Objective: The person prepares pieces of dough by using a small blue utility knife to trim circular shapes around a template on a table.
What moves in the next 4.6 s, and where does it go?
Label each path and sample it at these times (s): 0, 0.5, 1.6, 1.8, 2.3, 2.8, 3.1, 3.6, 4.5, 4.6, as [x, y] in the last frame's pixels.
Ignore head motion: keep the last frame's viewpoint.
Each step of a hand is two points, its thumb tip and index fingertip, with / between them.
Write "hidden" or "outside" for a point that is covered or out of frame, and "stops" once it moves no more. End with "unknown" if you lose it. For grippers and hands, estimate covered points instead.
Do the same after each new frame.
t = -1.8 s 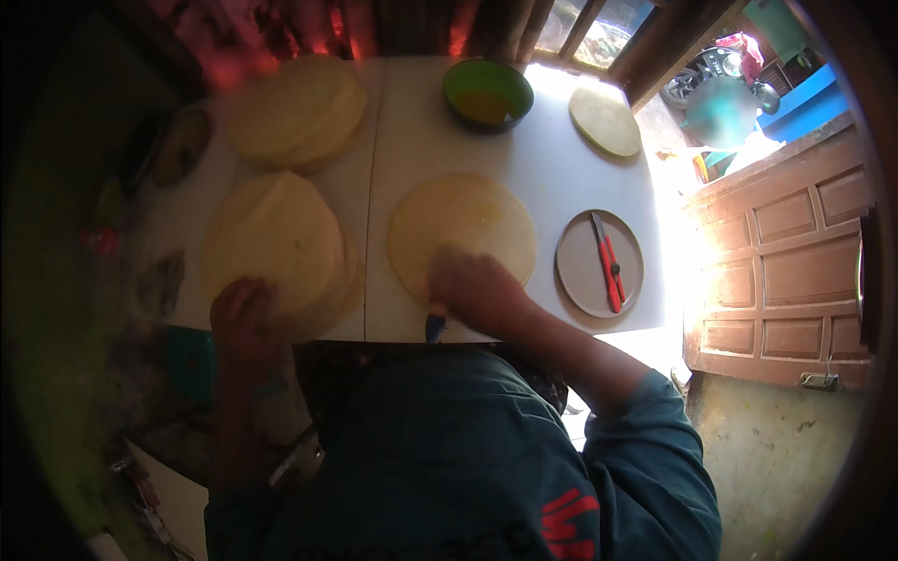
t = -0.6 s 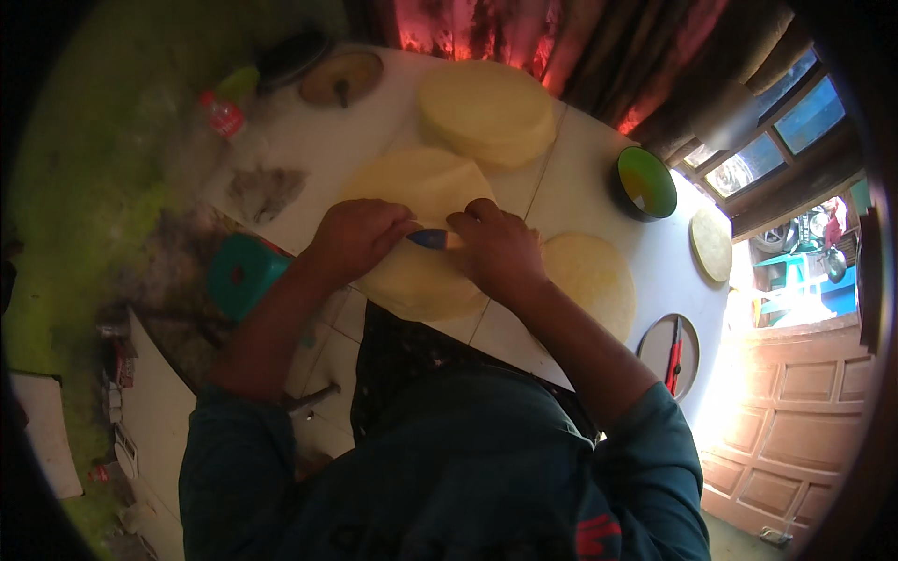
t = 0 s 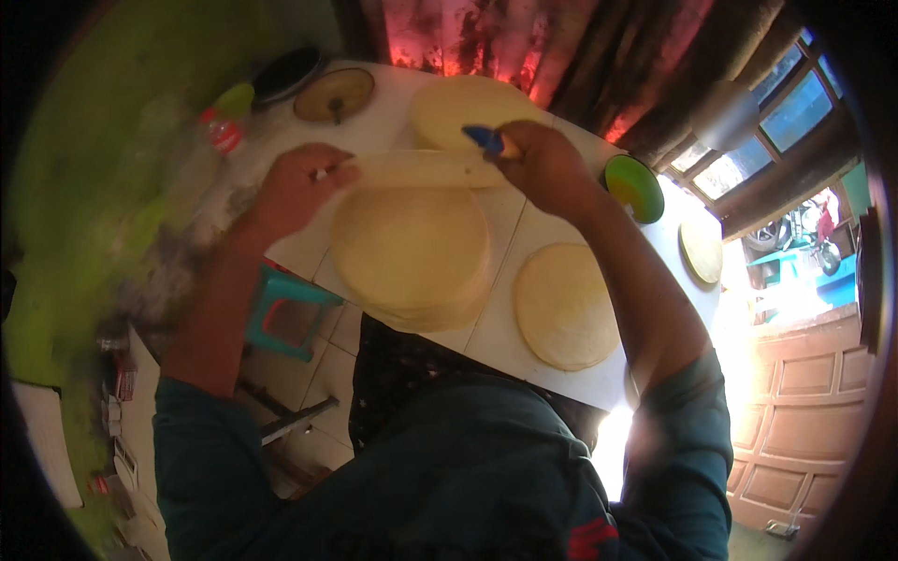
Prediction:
blue-tipped pastry brush: [502, 146] [674, 156] [600, 365] [608, 359] [513, 302] [575, 334] [610, 310] [548, 345] [446, 301] [448, 302]
thin round dough sheet: [418, 170] [580, 200] [569, 303] stops
left hand: [348, 179]/[349, 164] [536, 151]/[525, 151] [517, 334]/[527, 325] [514, 338]/[525, 326] [503, 345]/[515, 327] [488, 356]/[494, 338] [416, 312]/[420, 286] [402, 313]/[413, 287] stops
right hand: [495, 159]/[495, 148] [654, 174]/[661, 174] [606, 361]/[603, 352] [609, 355]/[607, 342] [540, 287]/[546, 286] [564, 332]/[566, 317] [591, 319]/[586, 311] [554, 329]/[551, 319] [453, 303]/[444, 287] [452, 305]/[445, 288]

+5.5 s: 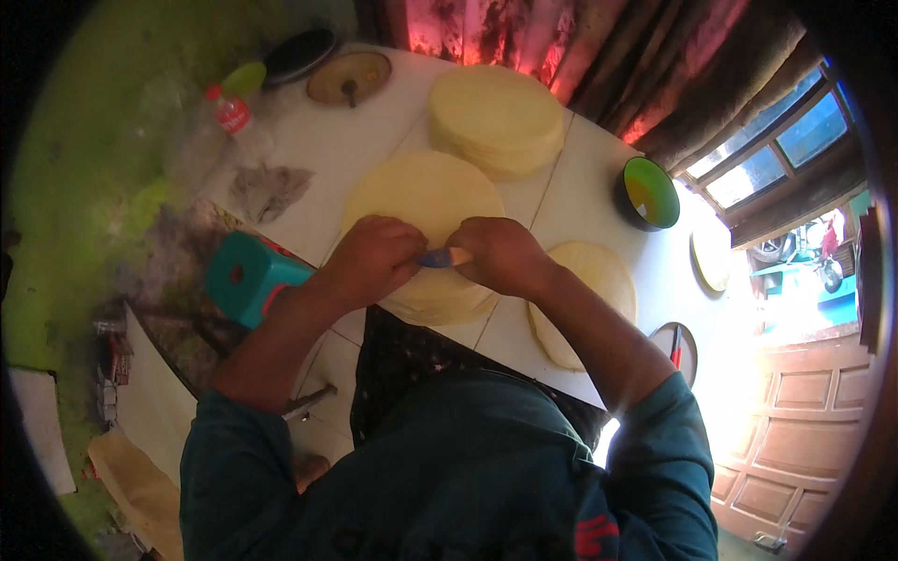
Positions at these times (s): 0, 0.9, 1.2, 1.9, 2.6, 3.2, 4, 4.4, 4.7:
blue-tipped pastry brush: [456, 257] [439, 181] [449, 145] [694, 192] [607, 363] [604, 372] [607, 373] [653, 315] [586, 292]
thin round dough sheet: [424, 205] [398, 204] [409, 190] [601, 216] [579, 295] [576, 300] stops
left hand: [414, 274]/[419, 251] [370, 268]/[375, 229] [338, 212]/[339, 197] [577, 165]/[570, 161] [532, 327]/[544, 319] [527, 339]/[541, 332] [527, 344]/[542, 331] [522, 378]/[550, 345] [516, 369]/[538, 327]
right hand: [458, 264]/[454, 252] [439, 202]/[446, 189] [443, 163]/[453, 153] [669, 202]/[676, 195] [610, 355]/[610, 346] [612, 363]/[609, 353] [612, 369]/[610, 358] [645, 303]/[651, 293] [585, 296]/[590, 289]

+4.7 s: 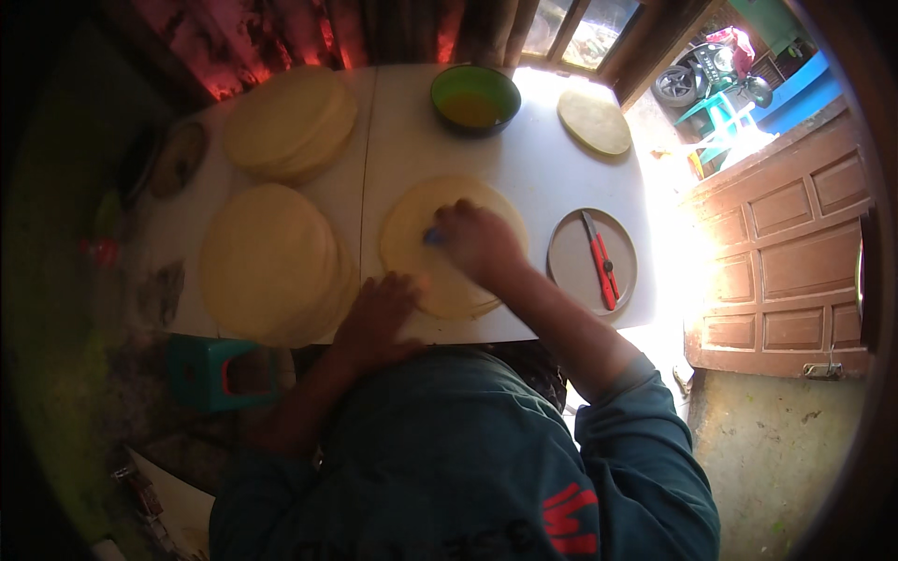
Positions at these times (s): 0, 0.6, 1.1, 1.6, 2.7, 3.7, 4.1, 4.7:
blue-tipped pastry brush: [441, 236] [437, 260] [511, 230] [468, 239] hidden [284, 193] [255, 88] [524, 136]
thin round dough sheet: [268, 261] [268, 261] [268, 261] [268, 261] [268, 240] [235, 231] [215, 155] [449, 151]
left hand: [420, 343]/[419, 292] [410, 330]/[402, 291] [409, 330]/[403, 295] [293, 332]/[279, 303] [286, 303]/[268, 315] [195, 245]/[196, 242] [136, 168]/[143, 164] [382, 170]/[380, 156]
right hand: [440, 241]/[446, 230] [436, 270]/[426, 258] [495, 230]/[494, 242] [435, 247]/[439, 240] [304, 304]/[303, 288] [287, 210]/[290, 200] [250, 118]/[257, 95] [516, 147]/[517, 130]

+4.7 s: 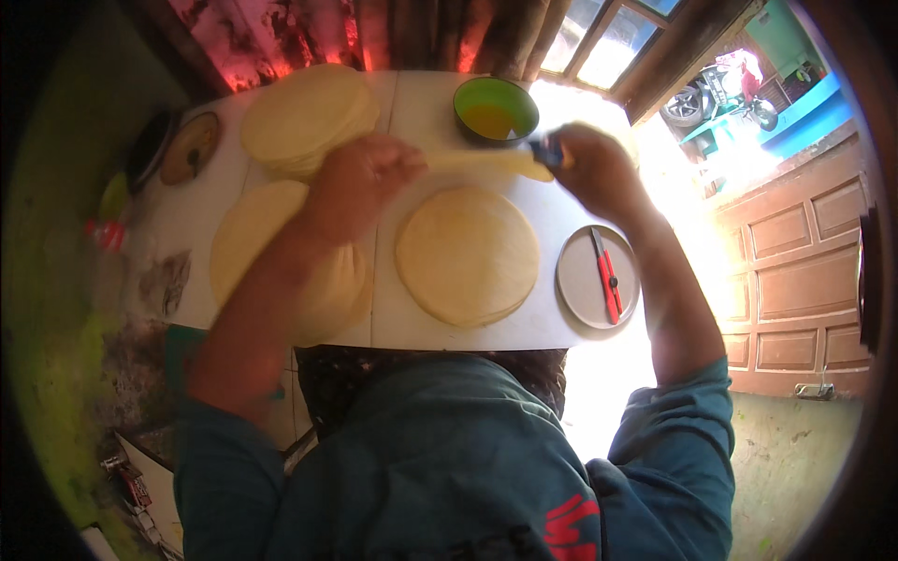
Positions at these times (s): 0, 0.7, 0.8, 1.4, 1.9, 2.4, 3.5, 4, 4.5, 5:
blue-tipped pastry brush: [550, 153] [526, 316] [527, 316] [527, 317] [520, 222] [511, 221] [473, 317] [482, 255] [337, 308] [315, 277]
thin round dough sheet: [480, 161] [469, 249] [470, 252] [467, 252] stops
left hand: [412, 173]/[410, 159] [429, 309]/[440, 294] [428, 310]/[441, 296] [426, 316]/[440, 300] [429, 328]/[430, 288] [435, 290]/[422, 239] [311, 325]/[305, 296] [288, 330]/[293, 312] [292, 332]/[287, 308] [286, 319]/[280, 307]
right hand: [542, 163]/[544, 147] [532, 306]/[523, 300] [532, 307]/[523, 300] [531, 310]/[522, 302] [505, 221]/[512, 200] [497, 216]/[494, 204] [464, 311]/[456, 293] [467, 258]/[460, 250] [348, 306]/[327, 290] [320, 285]/[313, 273]

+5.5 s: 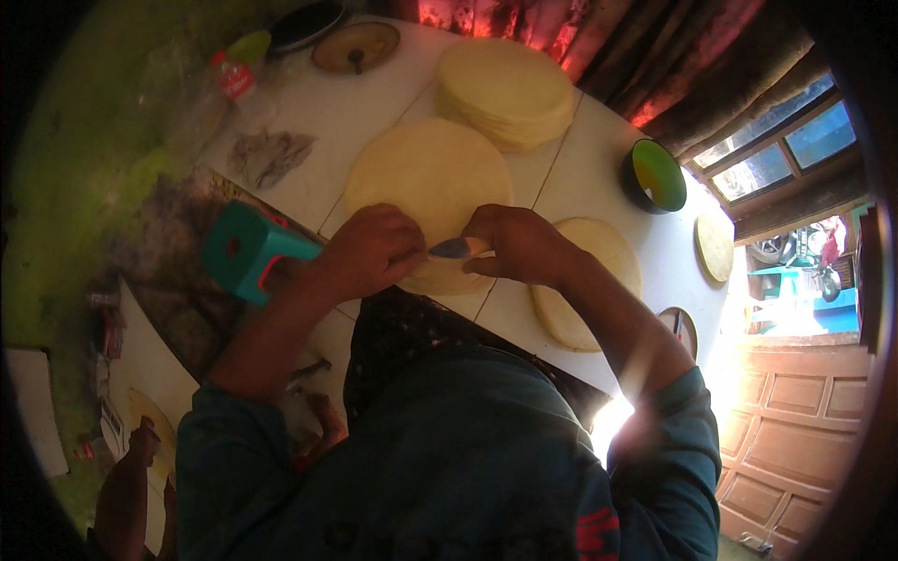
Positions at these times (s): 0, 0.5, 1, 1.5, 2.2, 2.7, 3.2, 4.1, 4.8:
blue-tipped pastry brush: [470, 247] [470, 260] [464, 230] [472, 192] [471, 203] [485, 194] [499, 111] [757, 157] [623, 336]
thin round dough sheet: [428, 187] [429, 189] [428, 179] [425, 176] [425, 174] [423, 172] [432, 150] [632, 134] [614, 272]
left hand: [416, 260]/[417, 248] [414, 265]/[418, 250] [430, 266]/[432, 240] [425, 242]/[413, 231] [415, 250]/[412, 237] [382, 241]/[386, 221] [362, 144]/[361, 142] [544, 26]/[534, 19] [545, 296]/[557, 288]
right hand: [478, 264]/[470, 244] [477, 264]/[473, 249] [473, 241]/[466, 227] [467, 211]/[467, 199] [467, 218]/[466, 202] [479, 202]/[473, 186] [484, 122]/[491, 119] [717, 139]/[715, 134] [626, 333]/[627, 325]

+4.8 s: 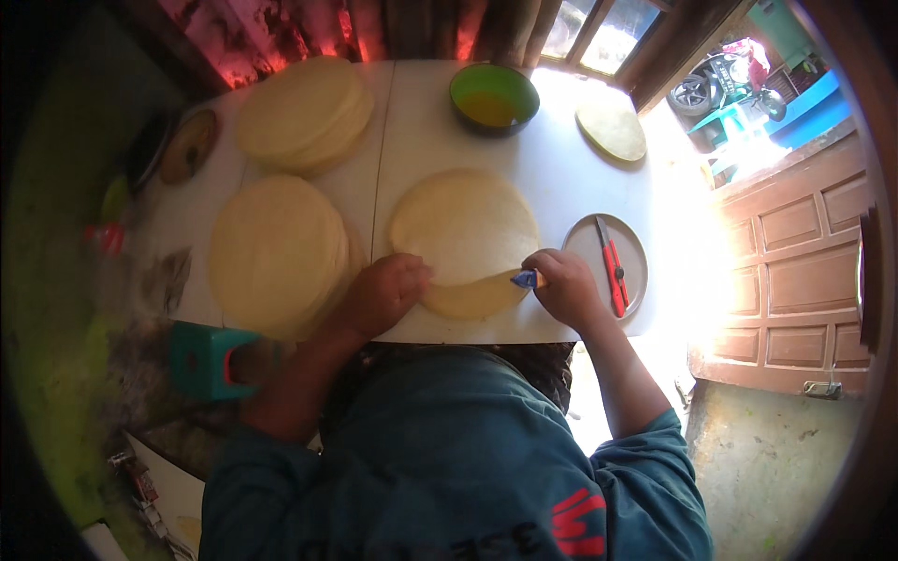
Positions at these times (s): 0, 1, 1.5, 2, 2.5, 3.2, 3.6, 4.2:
blue-tipped pastry brush: [535, 279] [536, 293] [506, 201] [446, 230] [462, 304] [454, 309] [482, 232] [527, 259]
left hand: [423, 285]/[432, 271] [428, 315]/[436, 302] [434, 347]/[441, 298] [417, 331]/[415, 290] [418, 331]/[415, 291] [417, 327]/[414, 290] [417, 327]/[414, 290] [406, 332]/[405, 298]
right hand: [537, 275]/[532, 267] [537, 286]/[532, 279] [491, 207]/[506, 201] [444, 241]/[447, 238] [465, 295]/[466, 284] [450, 292]/[443, 281] [485, 222]/[480, 211] [511, 258]/[511, 262]

